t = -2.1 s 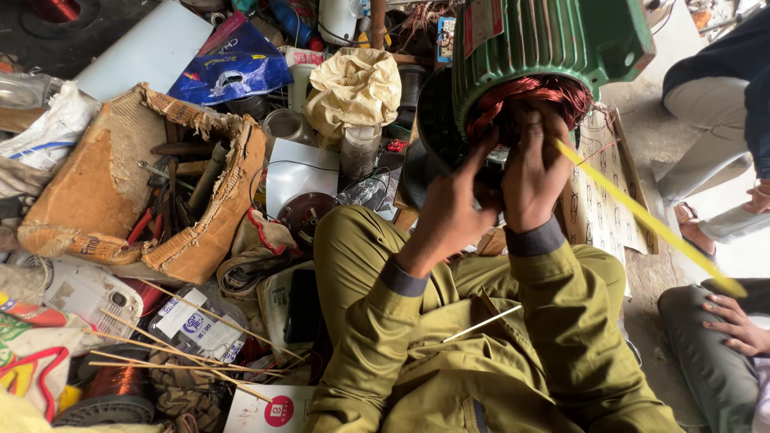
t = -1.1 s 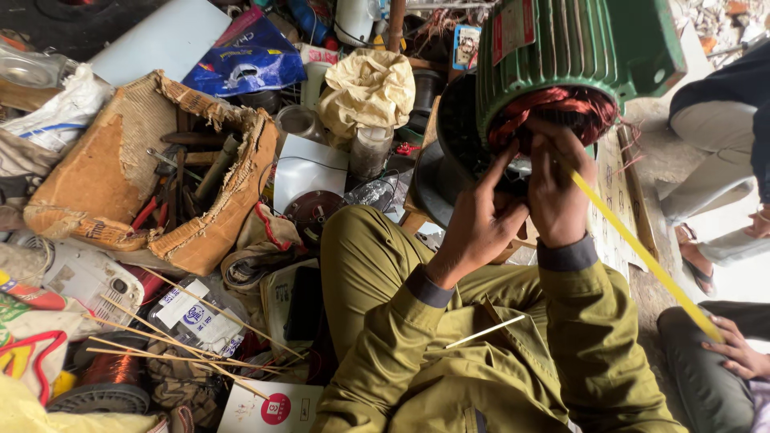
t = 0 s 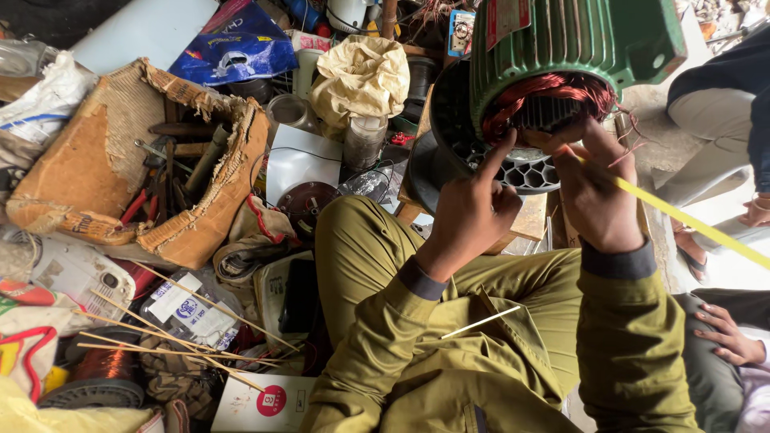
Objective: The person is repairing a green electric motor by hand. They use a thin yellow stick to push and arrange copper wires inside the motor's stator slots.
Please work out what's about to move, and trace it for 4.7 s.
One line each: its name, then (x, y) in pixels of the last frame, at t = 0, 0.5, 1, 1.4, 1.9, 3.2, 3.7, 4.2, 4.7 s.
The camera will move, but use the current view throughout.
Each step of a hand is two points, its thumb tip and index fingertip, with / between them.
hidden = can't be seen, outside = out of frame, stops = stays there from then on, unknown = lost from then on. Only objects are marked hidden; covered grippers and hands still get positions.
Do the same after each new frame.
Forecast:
long thin yellow stick: (668, 209) (669, 199) (572, 213) (673, 174) (644, 263) (671, 232) (673, 239) (671, 259) (591, 244)
left hand: (513, 192)/(509, 126) (518, 181)/(515, 120) (517, 169)/(522, 117) (518, 169)/(505, 156) (515, 130)/(456, 87) (535, 170)/(522, 131) (533, 171)/(519, 125) (529, 164)/(527, 124) (513, 179)/(515, 166)
right hand: (559, 146)/(554, 149) (608, 152)/(603, 129) (541, 108)/(538, 103) (565, 136)/(545, 120) (573, 138)/(562, 116) (572, 147)/(545, 131) (565, 161)/(550, 159) (572, 177)/(550, 166) (539, 121)/(536, 109)

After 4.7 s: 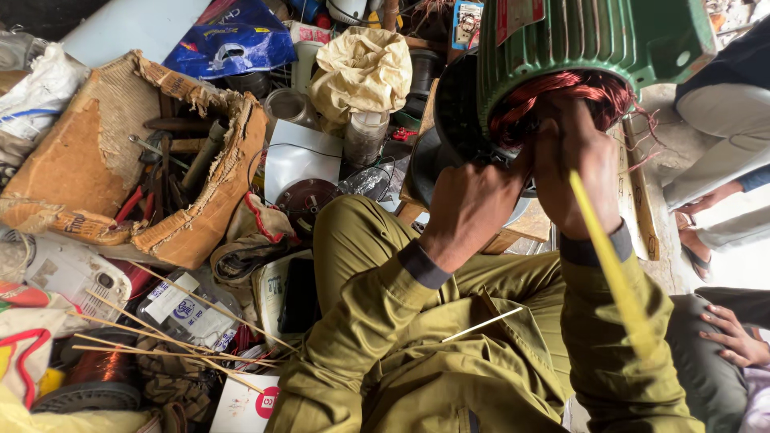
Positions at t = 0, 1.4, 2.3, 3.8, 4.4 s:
long thin yellow stick: (602, 247) (551, 245) (641, 272) (653, 286) (594, 309)
left hand: (519, 178)/(521, 165) (514, 180)/(512, 158) (514, 176)/(534, 136) (515, 198)/(515, 157) (525, 117)/(472, 52)
right hand: (549, 119)/(546, 106) (532, 117)/(538, 106) (567, 132)/(564, 123) (557, 158)/(551, 142) (546, 183)/(541, 162)

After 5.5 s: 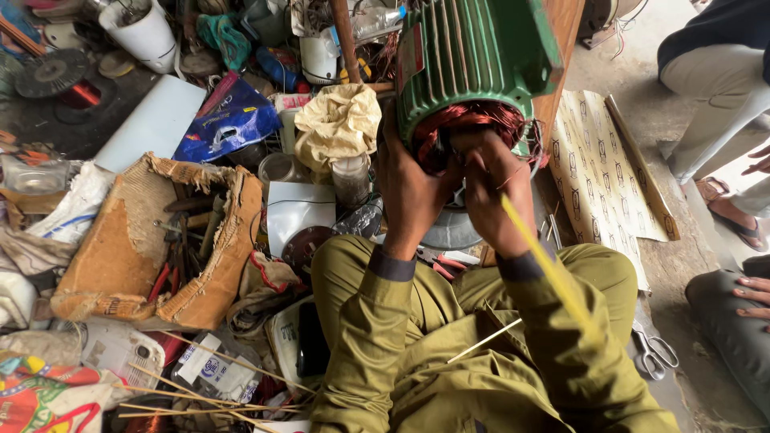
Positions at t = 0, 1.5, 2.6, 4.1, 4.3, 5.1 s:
green electric motor stator with copper windings: (469, 79) (468, 80) (466, 82) (466, 84) (465, 80) (443, 97)
long thin yellow stick: (541, 255) (560, 267) (462, 253) (431, 289) (463, 293) (644, 338)
left hand: (461, 154)/(387, 99) (467, 153)/(387, 100) (460, 153)/(383, 108) (451, 150)/(387, 121) (459, 153)/(388, 119) (417, 148)/(392, 108)
right hand: (472, 157)/(457, 137) (474, 162)/(468, 155) (457, 177)/(455, 157) (451, 188)/(451, 157) (457, 196)/(457, 168) (617, 260)/(626, 257)

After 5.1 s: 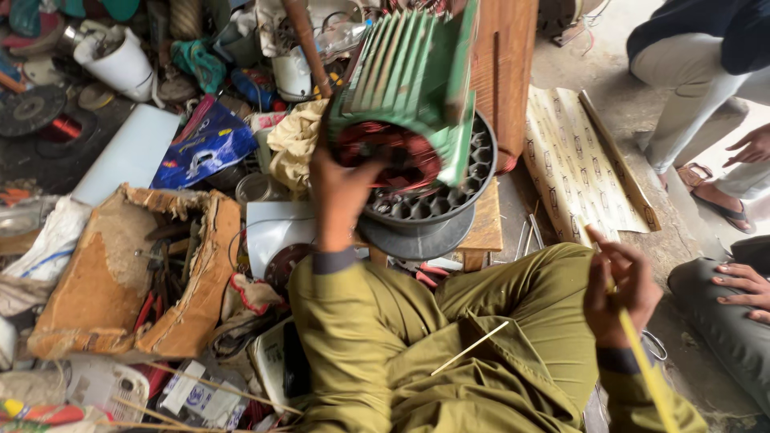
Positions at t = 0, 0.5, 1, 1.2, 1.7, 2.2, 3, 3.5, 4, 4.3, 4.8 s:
green electric motor stator with copper windings: (403, 102) (386, 118) (356, 129) (335, 139) (313, 130) (317, 133) (332, 134) (333, 132) (348, 122) (351, 126) (358, 139)
long thin yellow stick: (632, 334) (649, 312) (572, 324) (565, 317) (579, 301) (638, 210) (573, 135) (585, 143) (556, 117) (559, 115) (583, 143)
left hand: (386, 155)/(357, 116) (330, 89)/(342, 75) (314, 93)/(324, 88) (317, 86)/(323, 79) (333, 63)/(325, 54) (336, 76)/(325, 69) (345, 92)/(331, 89) (345, 89)/(333, 89) (345, 117)/(333, 116) (357, 147)/(341, 144) (443, 144)/(404, 131)
right hand: (601, 254)/(610, 250) (575, 268)/(577, 257) (581, 291)/(557, 271) (568, 289)/(563, 273) (579, 274)/(572, 254) (572, 200)/(552, 182) (463, 143)/(444, 104) (467, 151)/(452, 110) (459, 142)/(432, 104) (461, 152)/(427, 110) (459, 180)/(432, 160)

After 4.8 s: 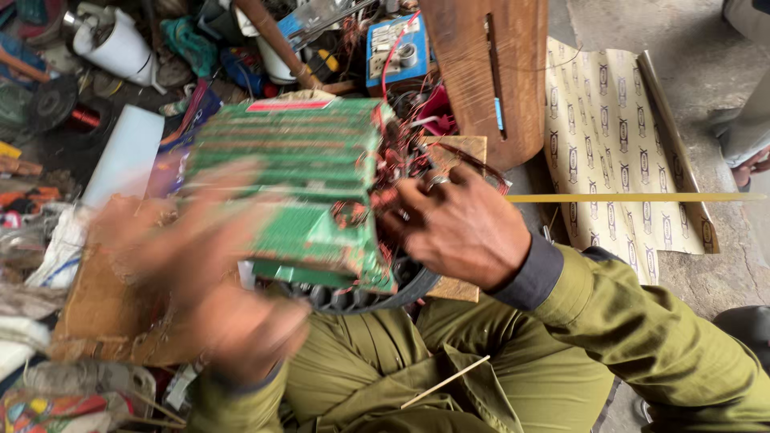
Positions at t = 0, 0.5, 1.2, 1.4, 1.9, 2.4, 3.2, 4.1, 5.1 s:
green electric motor stator with copper windings: (295, 186) (264, 185) (316, 183) (306, 194) (309, 187) stops
long thin yellow stick: (584, 197) (519, 343) (685, 400) (591, 406) (475, 285) (453, 337) (433, 330) (507, 362) (517, 340)
left hand: (313, 295)/(304, 227) (111, 244)/(202, 216) (420, 278)/(341, 231) (395, 281)/(317, 238) (400, 300)/(332, 249) (405, 309)/(349, 258) (403, 297)/(357, 277) (409, 295)/(365, 251) (406, 289)/(374, 253)
right hand: (414, 237)/(384, 209) (371, 272)/(339, 216) (630, 314)/(630, 298) (522, 319)/(506, 304) (373, 230)/(355, 225) (386, 233)/(379, 222) (383, 223)/(359, 209) (406, 235)/(363, 216) (391, 225)/(365, 208)

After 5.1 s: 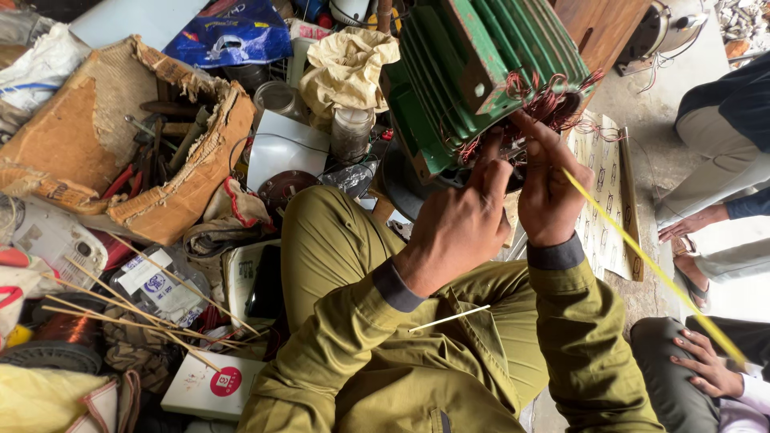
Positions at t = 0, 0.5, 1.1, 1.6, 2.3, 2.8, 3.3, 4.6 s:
long thin yellow stick: (626, 238) (659, 229) (630, 248) (632, 245) (578, 240) (610, 252) (536, 264) (641, 240)
left hand: (498, 209)/(496, 164) (512, 218)/(502, 139) (511, 210)/(503, 157) (494, 199)/(500, 140) (496, 191)/(501, 149) (494, 203)/(498, 147) (493, 195)/(499, 152) (513, 195)/(500, 157)
right hand: (535, 139)/(523, 117) (545, 147)/(538, 124) (543, 149)/(536, 124) (546, 141)/(538, 118) (508, 144)/(506, 119) (534, 148)/(519, 127) (516, 153)/(513, 130) (535, 142)/(528, 115)

